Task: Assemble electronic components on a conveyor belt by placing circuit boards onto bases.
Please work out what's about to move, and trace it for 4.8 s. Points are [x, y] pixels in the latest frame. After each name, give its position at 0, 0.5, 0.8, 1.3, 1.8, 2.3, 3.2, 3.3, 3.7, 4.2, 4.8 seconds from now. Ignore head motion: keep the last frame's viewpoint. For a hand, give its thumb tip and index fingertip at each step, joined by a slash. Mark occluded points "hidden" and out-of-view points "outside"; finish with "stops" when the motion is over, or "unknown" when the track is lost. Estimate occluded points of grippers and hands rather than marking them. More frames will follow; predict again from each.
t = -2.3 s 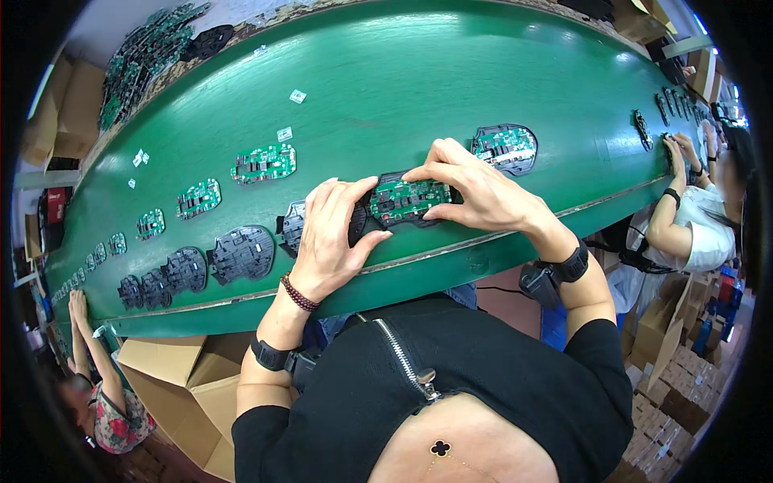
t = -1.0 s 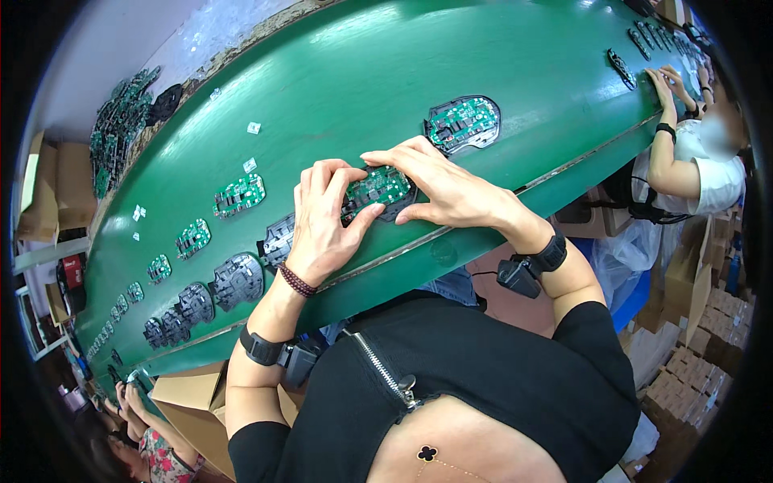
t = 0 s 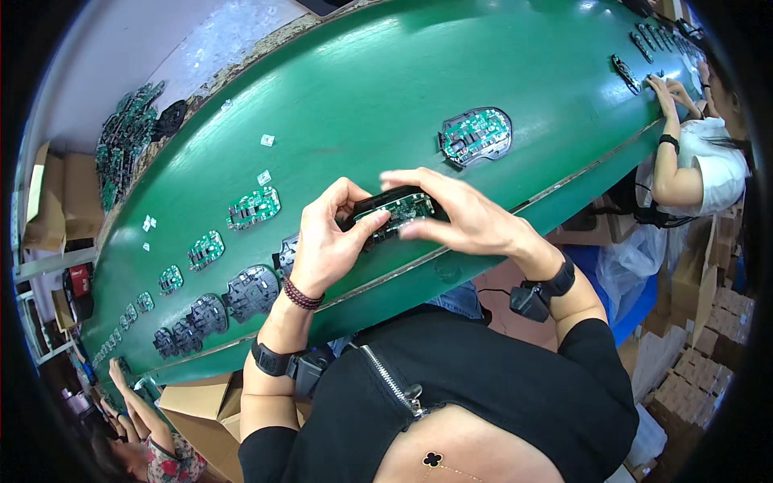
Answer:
green circuit board: [396, 215] [397, 192] [406, 187] stops
black plastic mouse base: [394, 213] [401, 196] [408, 191] stops
green circuit board: [254, 208] [254, 208] [254, 208] [257, 203] [321, 178] [302, 261] [310, 252] stops
black plastic mouse base: [290, 254] [290, 254] [290, 254] [290, 254] [317, 251] [314, 257] stops
small clear plastic lens: [267, 140] [267, 140] [276, 132] [246, 224] hidden hidden hidden hidden hidden hidden hidden
left hand: [387, 213]/[373, 205] [284, 142]/[274, 121] [278, 135]/[275, 132] [249, 224]/[240, 221] [329, 249]/[323, 240] [313, 280]/[280, 234] [315, 282]/[288, 238] [315, 281]/[288, 238] [313, 280]/[286, 234] [313, 280]/[285, 233] [328, 263]/[308, 227]
right hand: [408, 228]/[385, 175] [410, 177]/[398, 154] [357, 195]/[345, 169] [280, 208]/[264, 175] [354, 182]/[340, 140] [349, 259]/[317, 222] [344, 262]/[320, 225] [345, 262]/[320, 226] [341, 259]/[314, 226] [339, 260]/[310, 226] [334, 260]/[297, 207]

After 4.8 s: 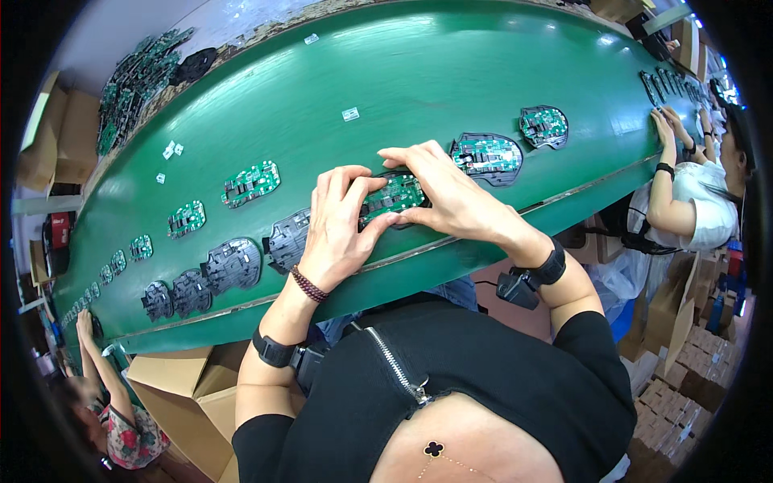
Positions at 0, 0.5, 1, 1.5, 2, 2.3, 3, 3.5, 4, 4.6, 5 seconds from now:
green circuit board: [393, 197] [394, 197] [393, 196] [393, 196] [398, 208] [393, 210] [392, 194] [367, 203] stops
black plastic mouse base: [394, 202] [398, 203] [397, 201] [396, 201] [397, 206] [394, 203] [394, 200] [370, 208] stops
green circuit board: [251, 184] [251, 184] [251, 184] [251, 184] [251, 184] [251, 184] [251, 184] [251, 184] [243, 187] [302, 160] [283, 207]
black plastic mouse base: [292, 239] [292, 239] [292, 239] [292, 239] [292, 239] [292, 239] [292, 239] [292, 239] [306, 238] [322, 230] [320, 235]
small clear plastic lens: [350, 114] [350, 114] [350, 114] [350, 114] [350, 114] [350, 114] [316, 69] [265, 205] hidden hidden hidden
left hand: [390, 219]/[379, 178] [390, 214]/[381, 176] [387, 216]/[382, 178] [391, 211]/[382, 178] [376, 203]/[364, 189] [384, 196]/[372, 181] [315, 63]/[307, 62] [267, 209]/[261, 207] [318, 242]/[311, 236] [325, 232]/[320, 227] [306, 265]/[272, 212]
right hand: [400, 216]/[381, 152] [412, 225]/[386, 159] [399, 205]/[381, 161] [410, 221]/[393, 154] [403, 238]/[387, 164] [395, 191]/[386, 175] [397, 182]/[390, 158] [308, 44]/[337, 17] [281, 185]/[256, 154] [335, 165]/[321, 125] [351, 207]/[322, 160]

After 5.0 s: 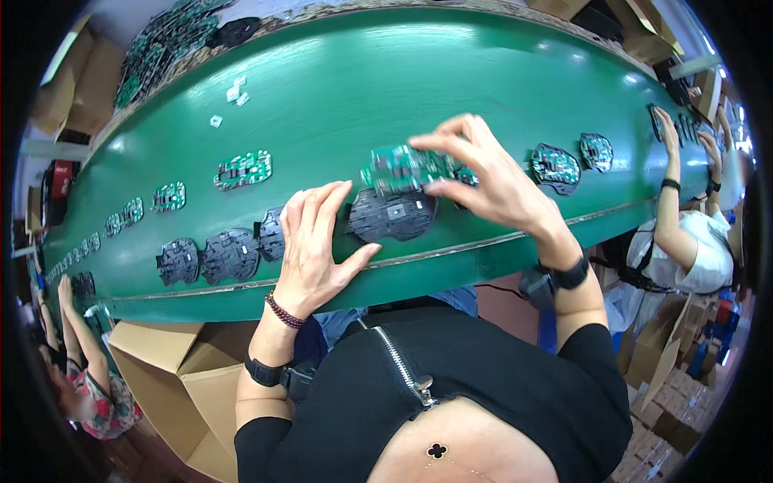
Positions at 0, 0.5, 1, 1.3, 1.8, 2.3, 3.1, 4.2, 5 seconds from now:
green circuit board: [408, 169] [391, 213] [389, 211] [390, 212] [396, 209] [397, 208] [402, 206] [400, 214] [412, 201]
black plastic mouse base: [391, 214] [392, 215] [391, 215] [391, 215] [397, 214] [398, 213] [403, 212] [399, 214] [414, 206]
small clear plastic lens: [215, 121] [215, 121] [215, 121] [215, 121] [215, 121] [215, 121] [215, 121] [215, 121] [229, 113]
left hand: [366, 244]/[347, 181] [364, 251]/[357, 185] [364, 248]/[357, 186] [363, 249]/[360, 188] [391, 231]/[385, 189] [394, 226]/[390, 185] [396, 226]/[391, 187] [386, 212]/[375, 190] [233, 113]/[220, 108]
right hand: [432, 190]/[416, 139] [423, 233]/[400, 189] [418, 231]/[389, 185] [416, 232]/[386, 186] [412, 232]/[394, 170] [416, 234]/[398, 169] [411, 208]/[397, 172] [419, 242]/[403, 173] [394, 197]/[393, 166]

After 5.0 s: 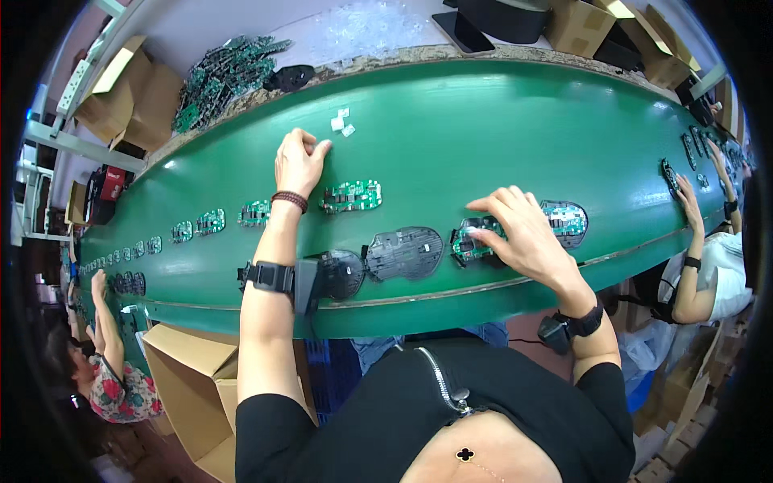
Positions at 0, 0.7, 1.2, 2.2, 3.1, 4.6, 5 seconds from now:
green circuit board: [486, 237] [527, 231] stops
black plastic mouse base: [487, 242] [527, 235] stops
green circuit board: [350, 196] [399, 184] [440, 186] [421, 251] [420, 248] [435, 243] [434, 242]
black plastic mouse base: [405, 254] [405, 254] [421, 248] [416, 253] [419, 251] [440, 244] [439, 242]
small clear plastic lens: [316, 144] [362, 183] hidden hidden hidden hidden hidden
left hand: [318, 144]/[305, 138] [358, 185]/[351, 182] [412, 252]/[410, 246] [397, 281]/[390, 227] [406, 275]/[400, 223] [428, 261]/[428, 228] [428, 261]/[426, 228]
right hand: [475, 230]/[476, 204] [410, 196]/[402, 164] [453, 201]/[447, 166] [451, 263]/[428, 226] [443, 260]/[421, 224] [445, 271]/[430, 207] [447, 270]/[434, 209]

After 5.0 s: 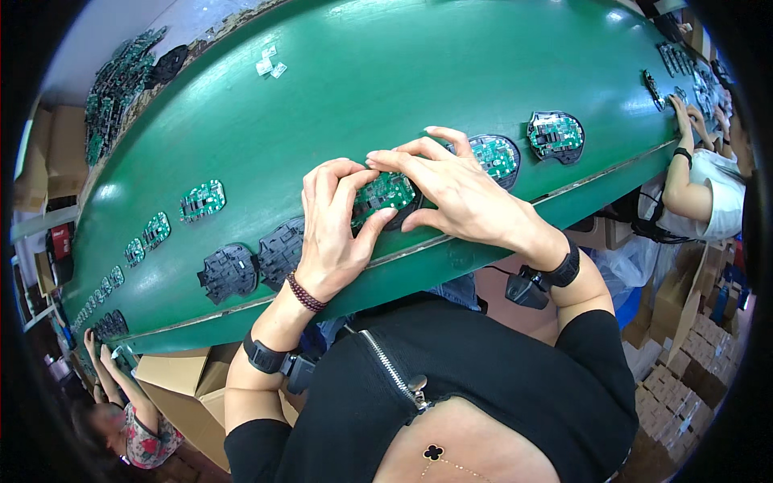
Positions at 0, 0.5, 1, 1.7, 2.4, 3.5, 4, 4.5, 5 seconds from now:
green circuit board: [383, 196] [384, 197] [391, 192] [416, 194] [426, 188] [428, 189] [437, 200] [440, 177] [460, 177]
black plastic mouse base: [385, 200] [386, 201] [392, 197] [418, 201] [428, 193] [428, 190] [437, 194] [441, 183] [462, 183]
small clear plastic lenses: [269, 64] [269, 64] [269, 64] [269, 64] [269, 64] [269, 64] [269, 64] [322, 39] [260, 65]
left hand: [385, 214]/[373, 176] [385, 216]/[375, 174] [390, 217]/[377, 172] [406, 199]/[401, 164] [413, 206]/[414, 166] [411, 196]/[397, 159] [418, 191]/[407, 175] [331, 36]/[325, 12] [226, 82]/[220, 65]
right hand: [410, 221]/[377, 153] [409, 219]/[375, 156] [398, 197]/[373, 154] [437, 216]/[422, 140] [436, 203]/[422, 137] [450, 215]/[432, 147] [444, 190]/[440, 164] [504, 148]/[510, 115] [464, 205]/[466, 137]

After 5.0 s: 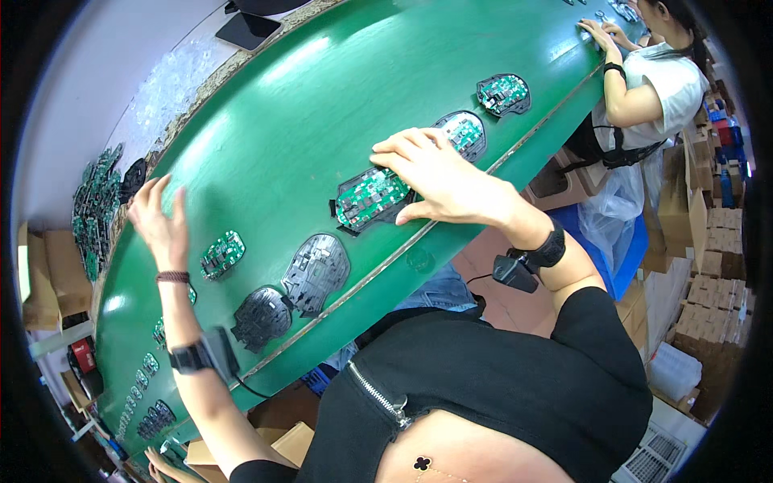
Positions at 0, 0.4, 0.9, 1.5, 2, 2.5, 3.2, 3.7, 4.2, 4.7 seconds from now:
green circuit board: [372, 196] [371, 188] [370, 179] [368, 166] [347, 174] stops
black plastic mouse base: [374, 200] [385, 208] [346, 247] [370, 172] [349, 179] stops
green circuit board: [222, 254] [222, 254] [222, 254] [222, 254] [222, 254] [222, 254] [240, 239] [304, 252] [312, 269] [320, 262]
small clear plastic lenses: [188, 169] [149, 224] stops
left hand: [173, 188]/[163, 176] [369, 224]/[365, 213] [339, 267]/[352, 260] [172, 220]/[160, 217] [176, 201]/[170, 205] [323, 265]/[316, 260] [308, 290]/[281, 273] [322, 299]/[280, 255] [324, 297]/[286, 255] [329, 290]/[291, 246]
right hand: [400, 214]/[373, 156] [410, 214]/[396, 181] [402, 253]/[375, 247] [402, 149]/[391, 122] [375, 283]/[315, 216] [348, 287]/[303, 216] [261, 239]/[230, 204] [362, 241]/[324, 205] [363, 261]/[324, 231] [361, 259]/[322, 228]

